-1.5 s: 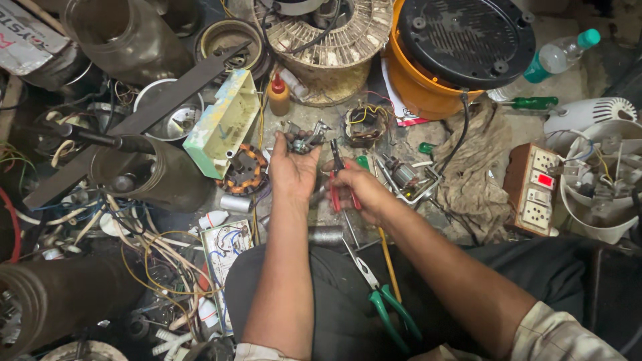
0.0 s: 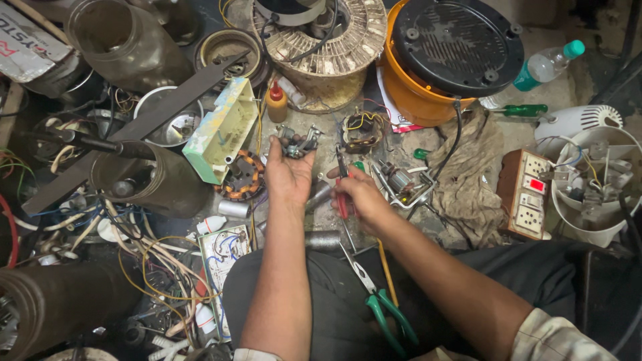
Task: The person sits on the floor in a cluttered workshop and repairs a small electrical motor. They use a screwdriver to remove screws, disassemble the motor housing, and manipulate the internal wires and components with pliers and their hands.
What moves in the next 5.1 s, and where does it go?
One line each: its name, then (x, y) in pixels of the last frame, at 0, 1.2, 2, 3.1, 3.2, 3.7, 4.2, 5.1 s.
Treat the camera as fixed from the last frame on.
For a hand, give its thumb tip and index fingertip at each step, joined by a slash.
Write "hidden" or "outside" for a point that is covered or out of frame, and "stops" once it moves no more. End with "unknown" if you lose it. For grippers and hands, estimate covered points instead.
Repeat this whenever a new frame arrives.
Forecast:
metal motor end bracket: (297, 143) (290, 140) (295, 143) (393, 162) (409, 166) (519, 142) (607, 157) (421, 218)
red-handled wire cutters: (342, 180) (374, 238) (367, 220) stops
left hand: (271, 137)/(283, 141) (264, 134)/(273, 134) (266, 135)/(276, 137) (372, 156)/(383, 159) (378, 157)/(388, 158) (406, 186)/(394, 143) outside (455, 257)/(444, 220)
right hand: (338, 185)/(332, 175) (361, 223)/(371, 193) (334, 178)/(337, 177) (419, 177)/(404, 179) (429, 181)/(418, 182) (539, 176)/(525, 188) (547, 182)/(535, 180) (447, 219)/(437, 213)

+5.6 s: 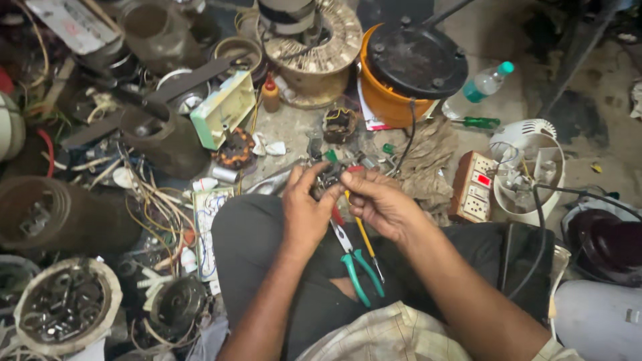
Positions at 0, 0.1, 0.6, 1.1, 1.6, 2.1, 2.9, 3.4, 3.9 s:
metal motor end bracket: (327, 175) (324, 178) (307, 186) (281, 228) (277, 221) (275, 223) (276, 222) (273, 214) (273, 211)
left hand: (340, 187)/(326, 164) (336, 183)/(323, 166) (319, 192)/(304, 182) (297, 235)/(284, 224) (299, 237)/(286, 219) (293, 236)/(277, 221) (292, 235)/(276, 220) (285, 228)/(271, 212) (283, 222)/(269, 206)
right hand: (350, 176)/(348, 180) (350, 175)/(348, 178) (333, 187)/(335, 182) (314, 230)/(323, 229) (312, 231)/(319, 228) (302, 235)/(312, 223) (300, 231)/(303, 219) (287, 227)/(286, 215) (285, 219)/(287, 208)

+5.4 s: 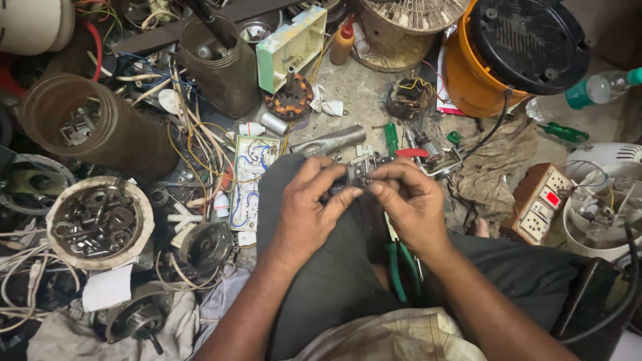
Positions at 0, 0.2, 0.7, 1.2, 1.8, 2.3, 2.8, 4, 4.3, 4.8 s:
metal motor end bracket: (355, 174) (356, 173) (355, 174) (360, 174) (359, 173) (358, 175) (358, 179) (317, 166) (304, 172) (305, 173)
left hand: (358, 193)/(345, 168) (358, 193)/(345, 168) (357, 193)/(344, 169) (362, 191)/(349, 169) (362, 194)/(352, 170) (363, 196)/(353, 174) (363, 197)/(351, 175) (317, 180)/(313, 180) (278, 183)/(294, 170) (284, 188)/(302, 169)
right hand: (371, 187)/(373, 177) (374, 187)/(376, 179) (374, 189)/(374, 179) (382, 185)/(380, 181) (379, 189)/(380, 184) (382, 189)/(384, 187) (379, 193)/(381, 186) (370, 165)/(362, 150) (352, 177)/(347, 169) (324, 189)/(324, 176)

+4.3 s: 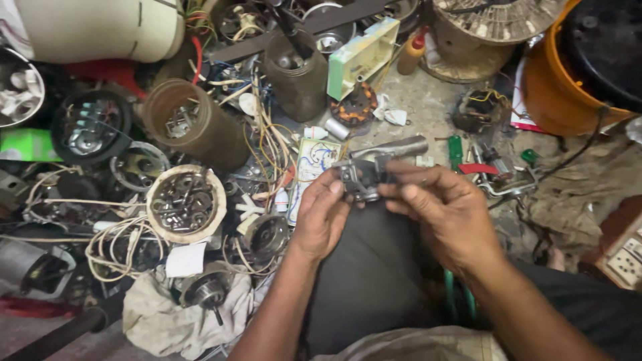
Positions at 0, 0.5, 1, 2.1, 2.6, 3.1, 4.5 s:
metal motor end bracket: (361, 178) (363, 179) (364, 176) (362, 171) (370, 174) (382, 174) (385, 171)
left hand: (336, 186)/(353, 175) (341, 190)/(360, 175) (360, 198)/(368, 182) (366, 197)/(366, 184) (378, 199)/(365, 185) (380, 187)/(371, 166) (386, 188)/(376, 166)
right hand: (409, 188)/(405, 180) (379, 197)/(381, 184) (377, 199)/(384, 184) (379, 198)/(379, 189) (394, 187)/(401, 168) (389, 191)/(407, 173) (401, 188)/(402, 180)

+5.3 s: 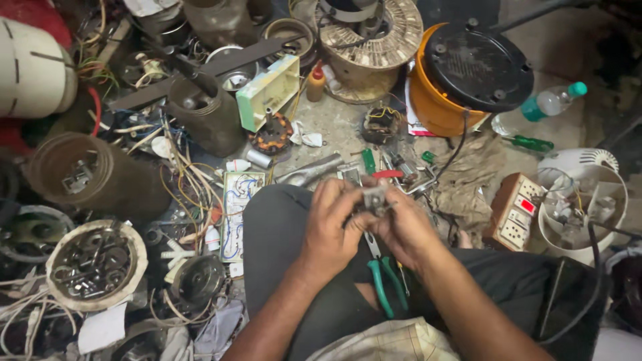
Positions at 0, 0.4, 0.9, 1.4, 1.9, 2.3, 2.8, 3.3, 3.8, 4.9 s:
metal motor end bracket: (369, 197) (385, 206) (391, 210) (398, 219) (407, 229) (407, 235) (408, 233) (408, 233) (403, 237) (388, 233)
small brass brush holder: hidden hidden (314, 189) (315, 161) (344, 180) (313, 185) (341, 183) (358, 195) (364, 200) (347, 194)
left hand: (374, 215)/(366, 191) (370, 225)/(370, 192) (332, 182)/(330, 177) (317, 175)/(316, 163) (346, 186)/(346, 175) (324, 188)/(324, 179) (347, 190)/(347, 183) (360, 199)/(363, 190) (363, 202)/(366, 194) (348, 200)/(353, 193)
right hand: (386, 183)/(364, 180) (387, 191)/(373, 193) (396, 191)/(377, 188) (399, 199)/(381, 200) (406, 210)/(390, 203) (404, 215)/(392, 212) (405, 213)/(393, 209) (404, 211)/(392, 209) (398, 214)/(388, 211) (384, 213)/(373, 212)

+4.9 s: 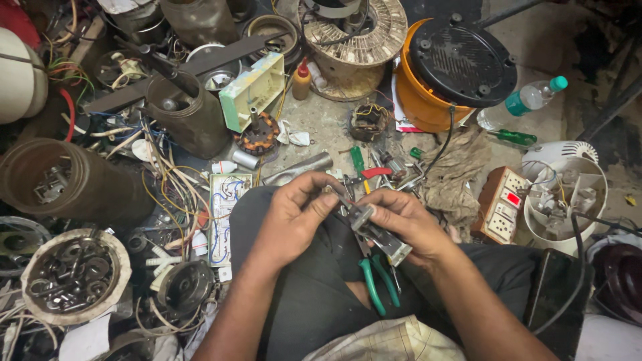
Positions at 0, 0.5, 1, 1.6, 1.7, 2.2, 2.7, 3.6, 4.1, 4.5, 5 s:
metal motor end bracket: (376, 231) (360, 205) (355, 204) (357, 185) (355, 185) (368, 185) (370, 187) (362, 221) (362, 227) (363, 230) (365, 233)
left hand: (334, 198)/(339, 191) (332, 195)/(336, 184) (331, 195)/(336, 185) (331, 195)/(329, 169) (349, 193)/(340, 173) (347, 167)/(353, 169) (352, 175)/(353, 173) (349, 214)/(352, 207) (347, 218)/(346, 215) (345, 221)/(344, 219) (344, 225)/(347, 219)
right hand: (372, 210)/(361, 209) (375, 202)/(372, 195) (376, 204)/(375, 194) (376, 189)/(378, 180) (375, 189)/(378, 180) (374, 189)/(375, 180) (374, 191)/(377, 183) (376, 230)/(380, 215) (369, 235)/(373, 218) stops

